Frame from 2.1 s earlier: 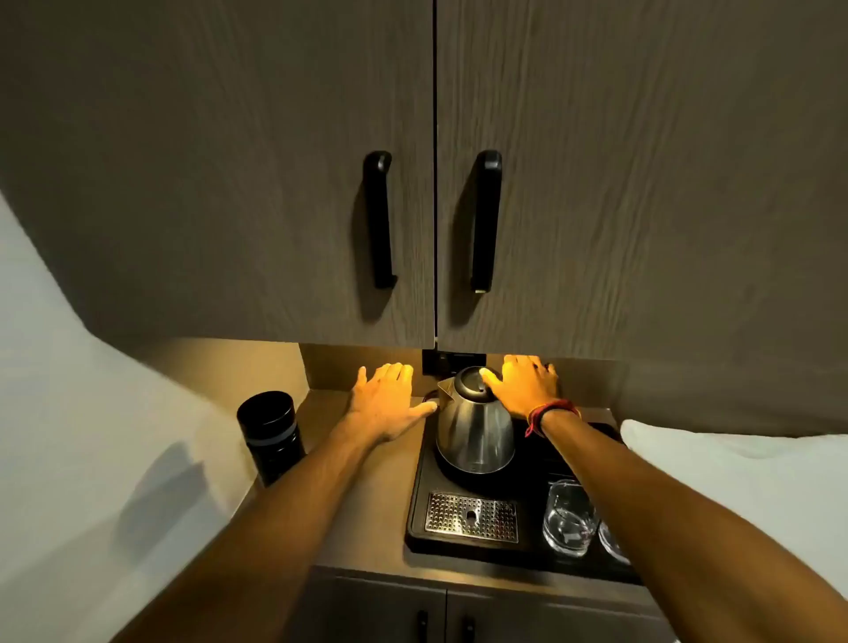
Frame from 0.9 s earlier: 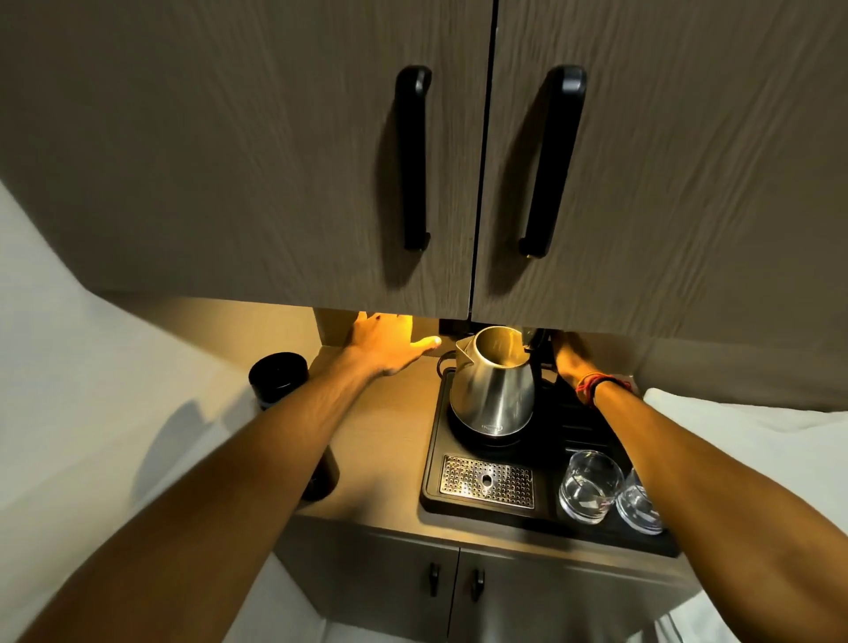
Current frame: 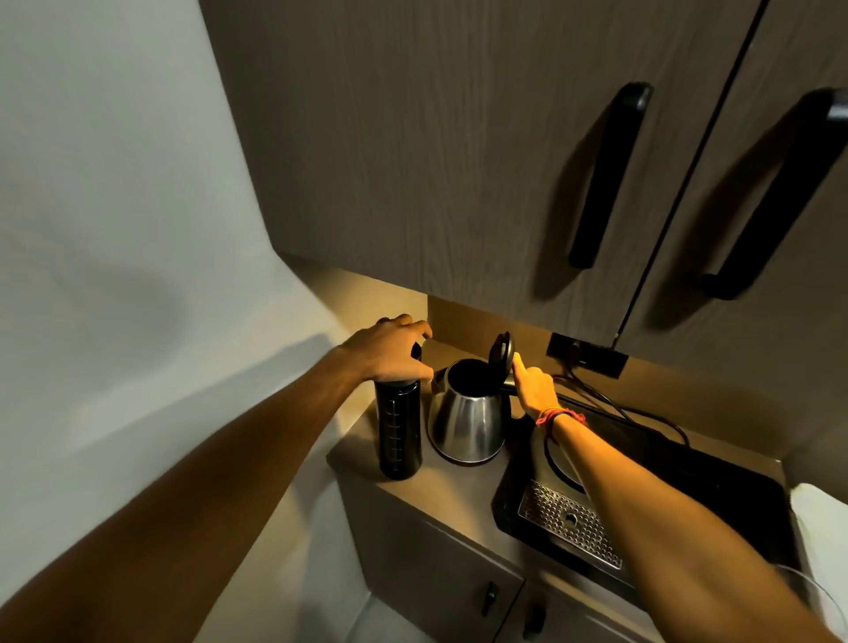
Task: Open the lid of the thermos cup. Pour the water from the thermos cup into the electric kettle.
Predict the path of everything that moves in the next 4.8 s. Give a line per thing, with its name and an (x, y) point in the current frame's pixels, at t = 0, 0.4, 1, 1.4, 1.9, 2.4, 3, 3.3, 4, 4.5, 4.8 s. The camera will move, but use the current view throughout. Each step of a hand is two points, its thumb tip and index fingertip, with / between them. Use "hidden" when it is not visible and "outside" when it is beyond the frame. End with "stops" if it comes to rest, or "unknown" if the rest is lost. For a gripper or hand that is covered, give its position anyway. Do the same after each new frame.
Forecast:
black thermos cup: (399, 422) (399, 422) (399, 422) (399, 422) (397, 419) (401, 417) (399, 401) (394, 398) (384, 394) stops
round black thermos lid: (399, 347) (399, 354) (469, 462) (465, 485) (455, 484) stops
left hand: (428, 377)/(426, 337) (431, 371)/(409, 337) (482, 480)/(473, 438) (488, 484)/(472, 444) (422, 414)/(383, 366) (426, 421)/(401, 388) (435, 418)/(408, 374) (427, 416)/(406, 372) (417, 409)/(400, 365) (415, 407)/(402, 361) (419, 405)/(404, 359)
right hand: (530, 361)/(534, 347) (516, 352)/(527, 331) (513, 360)/(523, 342) (511, 360)/(525, 346) (511, 359)/(523, 340) (510, 366)/(521, 344) (509, 373)/(519, 346) (509, 366)/(523, 344) (511, 375)/(518, 347) stops

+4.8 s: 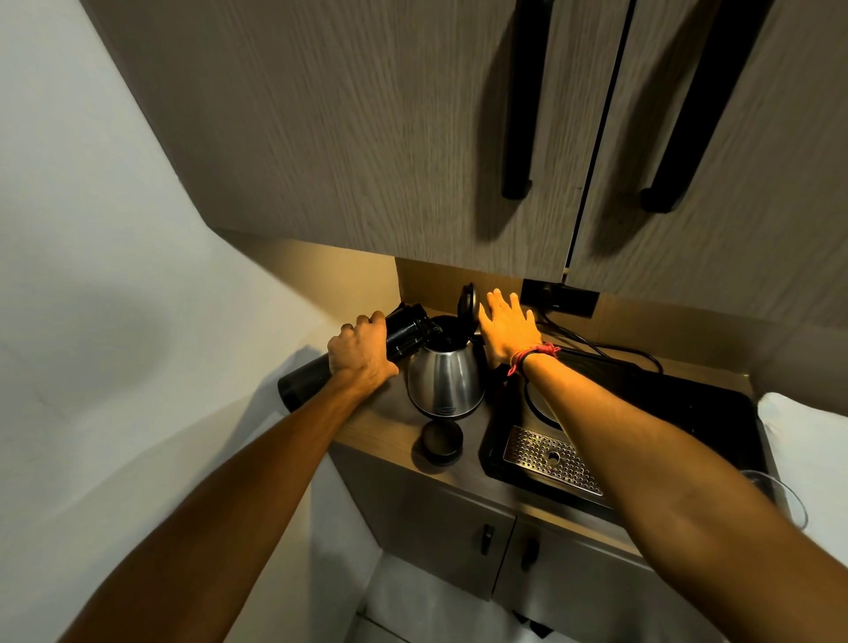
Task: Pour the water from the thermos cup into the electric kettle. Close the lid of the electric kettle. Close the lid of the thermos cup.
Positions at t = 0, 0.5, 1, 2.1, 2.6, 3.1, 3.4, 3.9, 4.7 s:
stainless steel electric kettle: (445, 367) (445, 367) (438, 367) (445, 369) (451, 363) (535, 342) (580, 364) stops
black thermos cup: (355, 358) (385, 360) (365, 368) (364, 357) (364, 357) (364, 357) (364, 357) (364, 357) (360, 372)
round black thermos lid: (441, 440) (441, 440) (441, 440) (441, 440) (441, 440) (441, 440) (441, 440) (441, 440) (428, 390)
left hand: (394, 368)/(373, 325) (418, 372)/(390, 335) (393, 369)/(357, 342) (461, 365)/(421, 312) (471, 364)/(434, 318) (562, 340)/(521, 292) (609, 366)/(566, 319) (562, 351)/(539, 282) (376, 368)/(339, 327)
right hand: (483, 326)/(490, 297) (484, 331)/(482, 300) (438, 322)/(456, 304) (457, 326)/(463, 310) (492, 330)/(493, 336) (606, 309)/(603, 332) (632, 339)/(629, 328) (580, 336)/(577, 316) (422, 416)/(417, 381)

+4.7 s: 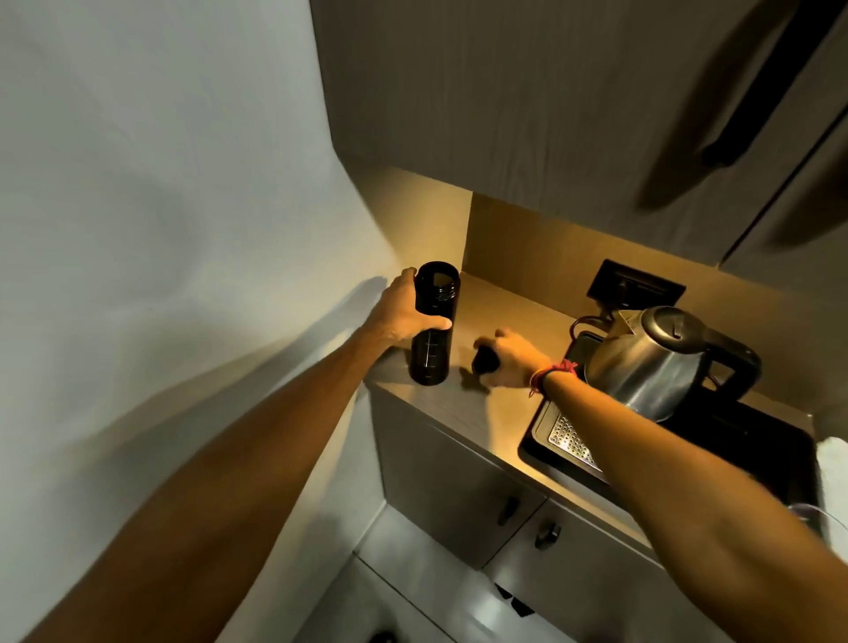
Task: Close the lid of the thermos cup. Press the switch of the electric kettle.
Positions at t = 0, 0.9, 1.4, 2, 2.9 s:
round black thermos lid: (486, 359) (433, 264) stops
left hand: (448, 326)/(416, 280) (449, 316)/(426, 291) (457, 301)/(404, 233) (640, 331)/(629, 268) (657, 376)/(676, 301)
right hand: (481, 382)/(479, 348) (425, 286)/(411, 240) (432, 272)/(442, 218) (676, 315)/(695, 289) (741, 387)/(768, 346)

